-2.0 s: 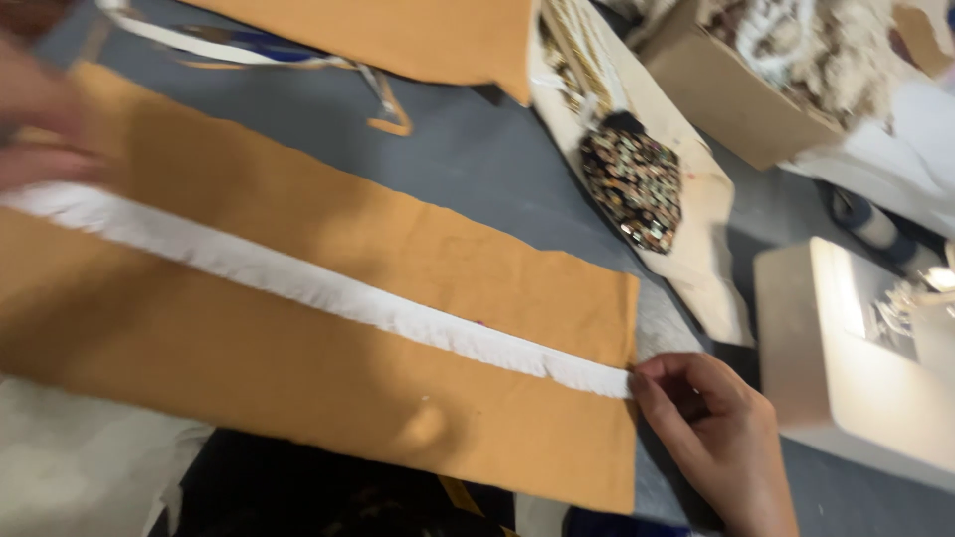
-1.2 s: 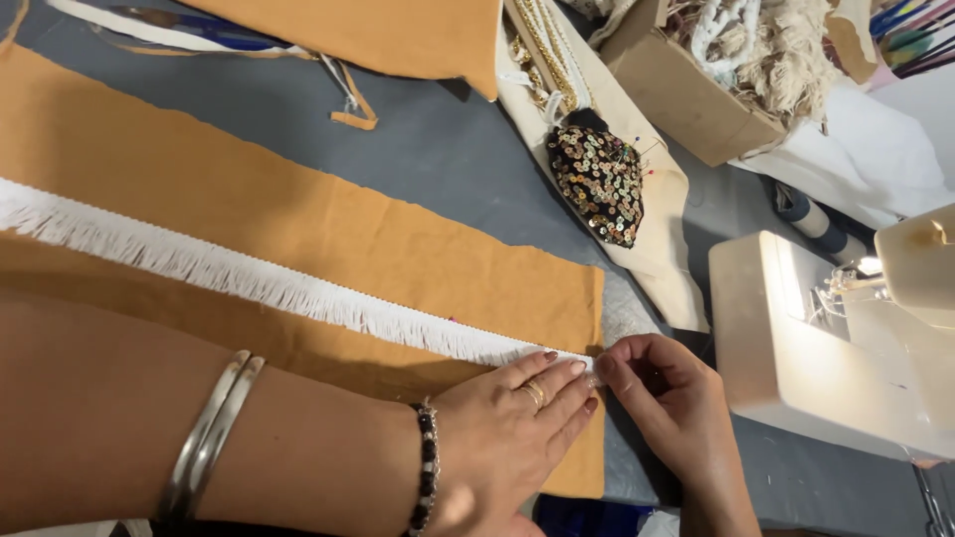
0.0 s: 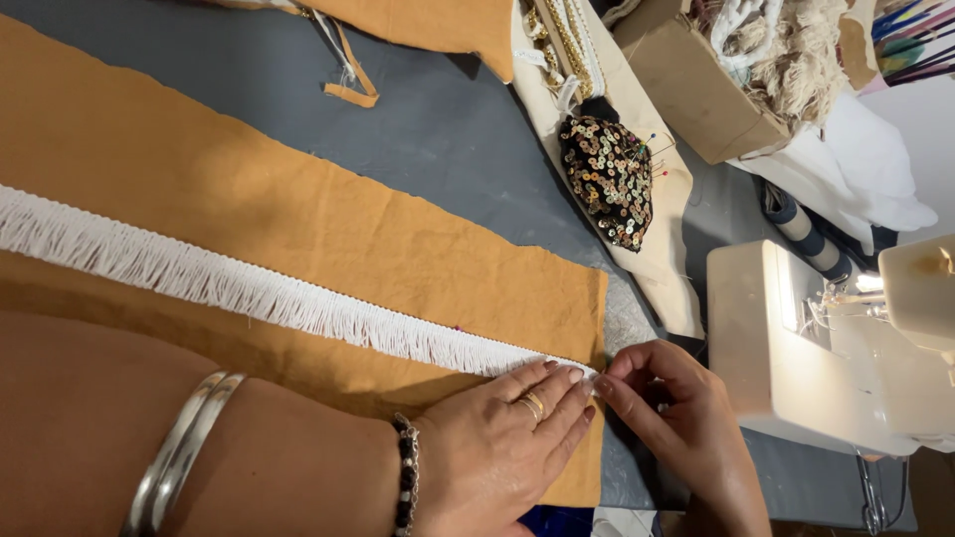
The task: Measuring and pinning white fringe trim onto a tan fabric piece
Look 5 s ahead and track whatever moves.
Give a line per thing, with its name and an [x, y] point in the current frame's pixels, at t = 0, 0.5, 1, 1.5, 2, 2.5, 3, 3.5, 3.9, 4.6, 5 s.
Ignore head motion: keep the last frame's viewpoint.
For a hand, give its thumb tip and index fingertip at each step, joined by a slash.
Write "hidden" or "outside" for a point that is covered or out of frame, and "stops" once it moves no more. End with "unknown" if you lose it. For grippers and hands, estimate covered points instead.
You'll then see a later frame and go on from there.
sewing pin: hidden hidden hidden [616, 367] [619, 367] [622, 367] [625, 366] [601, 364] [600, 370] [595, 365] [593, 366]
left hand: [535, 532]/[592, 410] outside/[590, 407] outside/[585, 408] outside/[587, 406] outside/[593, 406] outside/[597, 405] outside/[591, 406] outside/[585, 405] outside/[599, 405] [577, 534]/[583, 375] [571, 532]/[576, 374]
right hand: [606, 383]/[611, 387] [607, 377]/[595, 374] [640, 380]/[641, 371] [646, 378]/[626, 374] [613, 374]/[613, 386] [609, 373]/[615, 381] [661, 378]/[650, 372] [633, 376]/[626, 369] [635, 387]/[623, 374] [627, 383]/[611, 369] [631, 380]/[611, 370]

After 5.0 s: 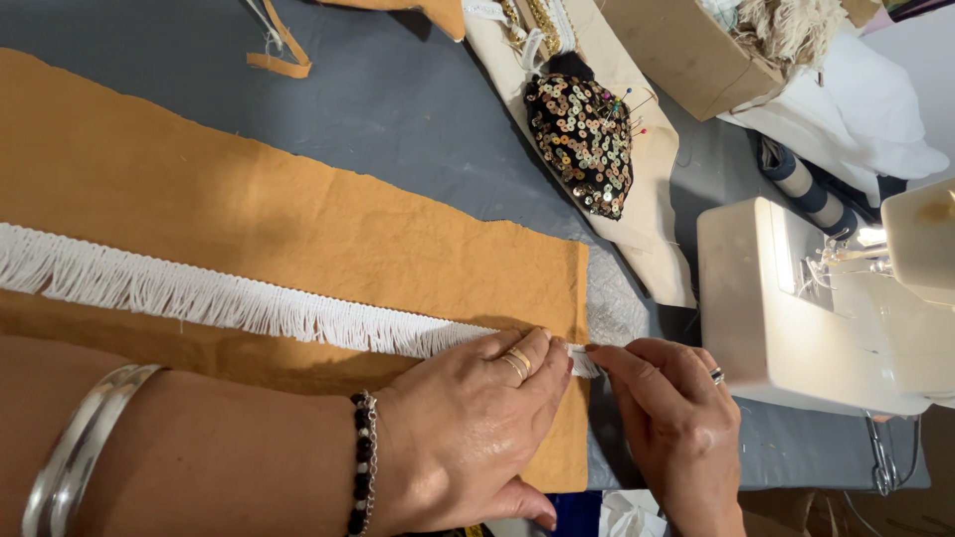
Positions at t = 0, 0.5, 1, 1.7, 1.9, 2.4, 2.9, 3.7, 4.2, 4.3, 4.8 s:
left hand: [561, 523]/[560, 357] [560, 520]/[558, 363] [561, 520]/[557, 364] [557, 525]/[562, 356] [555, 526]/[562, 357] [555, 526]/[557, 359] [557, 519]/[549, 371] [544, 522]/[529, 382] [551, 525]/[540, 389] [554, 525]/[545, 390] [547, 520]/[535, 395]
right hand: [620, 360]/[598, 351] [623, 364]/[607, 354] [616, 361]/[599, 354] [609, 363]/[594, 352] [608, 360]/[591, 351] [604, 360]/[583, 349] [600, 360]/[588, 352] [581, 358]/[576, 358] [600, 336]/[597, 336] [585, 337]/[592, 345] [602, 360]/[601, 354]

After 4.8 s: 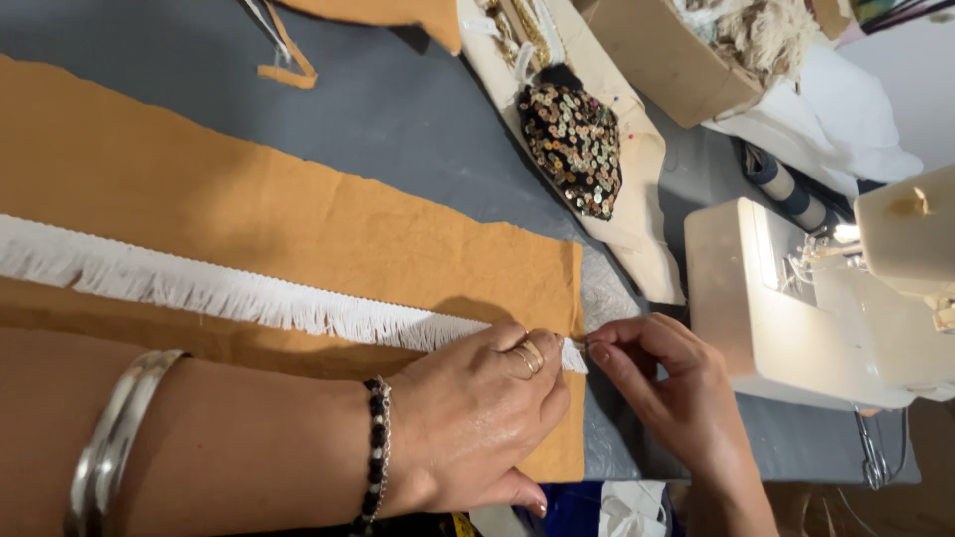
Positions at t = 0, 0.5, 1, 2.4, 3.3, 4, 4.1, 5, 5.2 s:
white fringe trim: [201, 291] [199, 293] [198, 293] [70, 263] [83, 261] [74, 251] [97, 255] [84, 253] [85, 254]
red-headed sewing pin: hidden hidden hidden hidden [416, 310] [423, 309] [424, 311] [415, 313] [438, 307]
left hand: [547, 503]/[532, 383] [547, 507]/[543, 365] [549, 510]/[545, 371] [291, 356]/[321, 345] [275, 350]/[289, 350] [393, 296]/[379, 298] [401, 302]/[379, 295] [386, 296]/[370, 304] [388, 299]/[370, 301]
right hand: [595, 348]/[594, 343] [592, 354]/[588, 348] [589, 375]/[578, 358] [490, 493]/[458, 342] [486, 424]/[450, 345] [440, 317]/[440, 317] [440, 318]/[440, 315] [423, 323]/[431, 326] [468, 318]/[473, 316]

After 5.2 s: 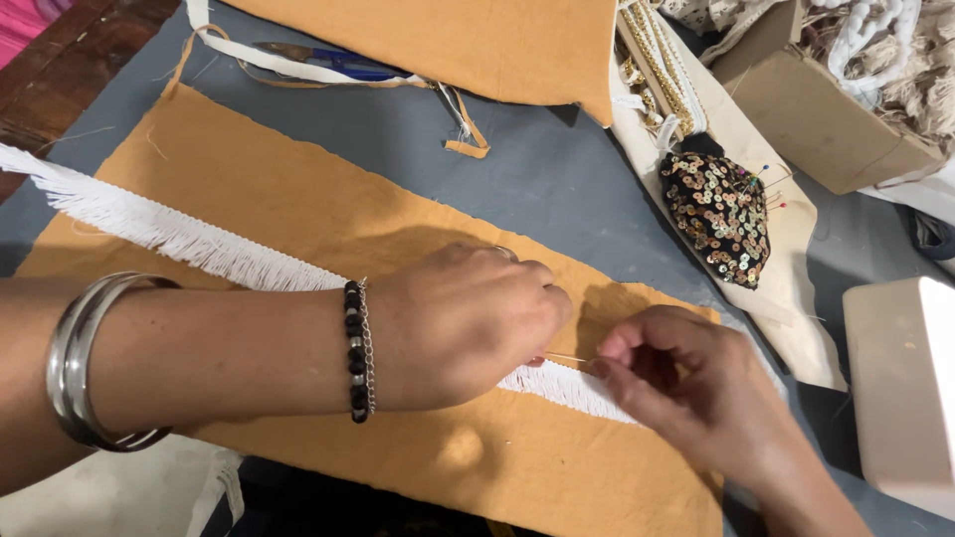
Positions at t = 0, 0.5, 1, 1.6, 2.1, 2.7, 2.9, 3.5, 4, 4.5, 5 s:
white fringe trim: [306, 279] [302, 276] [305, 276] [303, 275] [308, 316] stops
red-headed sewing pin: [573, 358] [589, 357] [596, 362] [580, 371] [597, 365] [573, 384] [574, 386] [575, 393] [579, 400] [573, 394] [568, 392]
left hand: [536, 344]/[518, 344] [528, 347]/[505, 338] [516, 331]/[506, 338] [524, 342]/[504, 339] [548, 370]/[536, 378] outside/[563, 422] outside/[549, 416] outside/[540, 410] outside/[540, 416] stops
right hand: [606, 373]/[610, 371] [621, 384]/[611, 362] [620, 374]/[614, 357] [610, 393]/[597, 376] [634, 381]/[623, 372] [600, 389]/[594, 375] [617, 383]/[614, 368] [595, 420]/[593, 406] [592, 420]/[590, 406] [593, 415]/[589, 398] [588, 411]/[585, 399]

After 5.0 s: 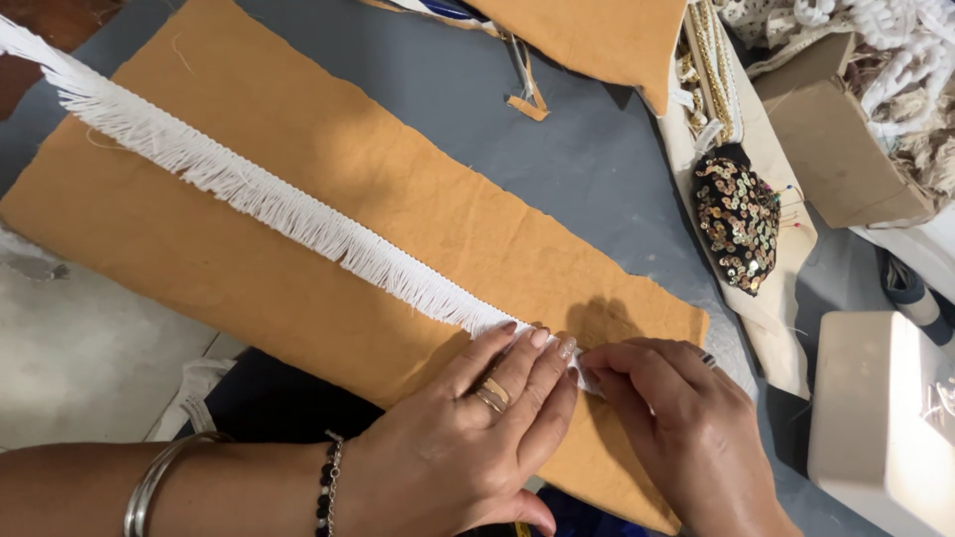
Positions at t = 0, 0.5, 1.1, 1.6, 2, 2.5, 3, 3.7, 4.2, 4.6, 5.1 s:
white fringe trim: [340, 243] [340, 243] [340, 243] [340, 243] [340, 243] [373, 242] [445, 275] [512, 312] [520, 313] [522, 327] [501, 307]
long tan fabric strip: [373, 272] [373, 272] [373, 272] [373, 272] [373, 272] [439, 294] [498, 328] [551, 351] stops
left hand: outside/[573, 372] [559, 531]/[569, 367] [545, 518]/[572, 365] [561, 526]/[593, 369] outside/[590, 423] [162, 51]/[156, 1] [297, 95]/[278, 84] [320, 178]/[265, 152] [80, 245]/[56, 237] outside/[17, 64] outside
right hand: [601, 375]/[602, 364] [611, 372]/[606, 361] [591, 358]/[594, 358] [627, 426]/[628, 360] [638, 477]/[643, 365] [699, 355]/[705, 336] [741, 356]/[756, 347] [614, 322]/[616, 297] [591, 325]/[600, 288] [590, 327]/[597, 291] [599, 314]/[597, 291]

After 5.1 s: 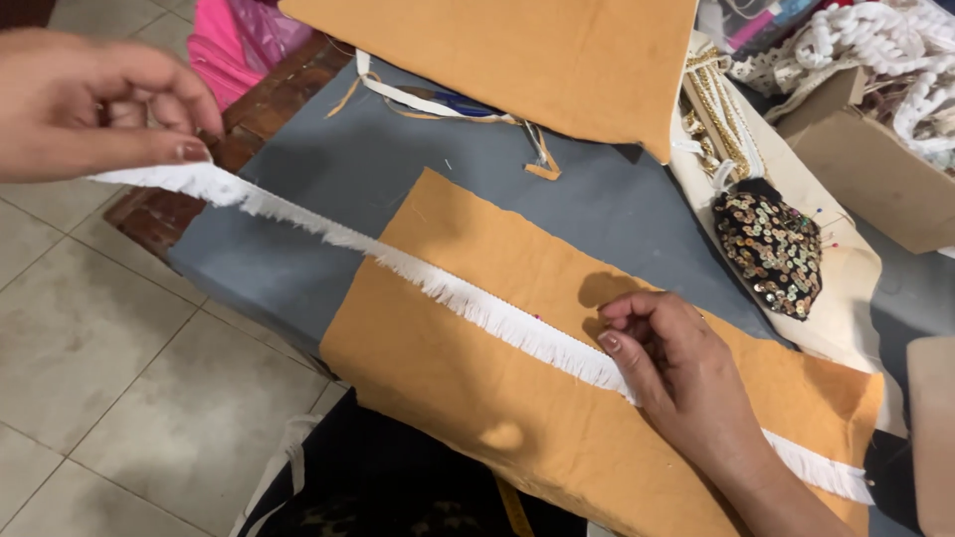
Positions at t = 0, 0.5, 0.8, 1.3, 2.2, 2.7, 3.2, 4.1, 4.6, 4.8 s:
white fringe trim: [522, 331] [499, 336] [506, 338] [511, 316] [520, 319] [518, 361] [522, 329] [512, 329] [521, 329] [524, 331]
left hand: [194, 160]/[216, 141] [202, 184]/[198, 212] [153, 158]/[186, 173] [216, 137]/[230, 95] [399, 255]/[377, 240] [393, 296]/[379, 297] [387, 234]/[369, 237] [366, 233]/[350, 236] [377, 238]/[363, 233] [376, 238]/[363, 233]
right hand: [612, 335]/[611, 316] [683, 341]/[675, 327] [653, 365]/[645, 338] [636, 368]/[637, 341] [621, 360]/[610, 345] [625, 359]/[615, 342] [621, 364]/[616, 344] [686, 360]/[694, 352] [638, 374]/[649, 384] [640, 376]/[644, 383]

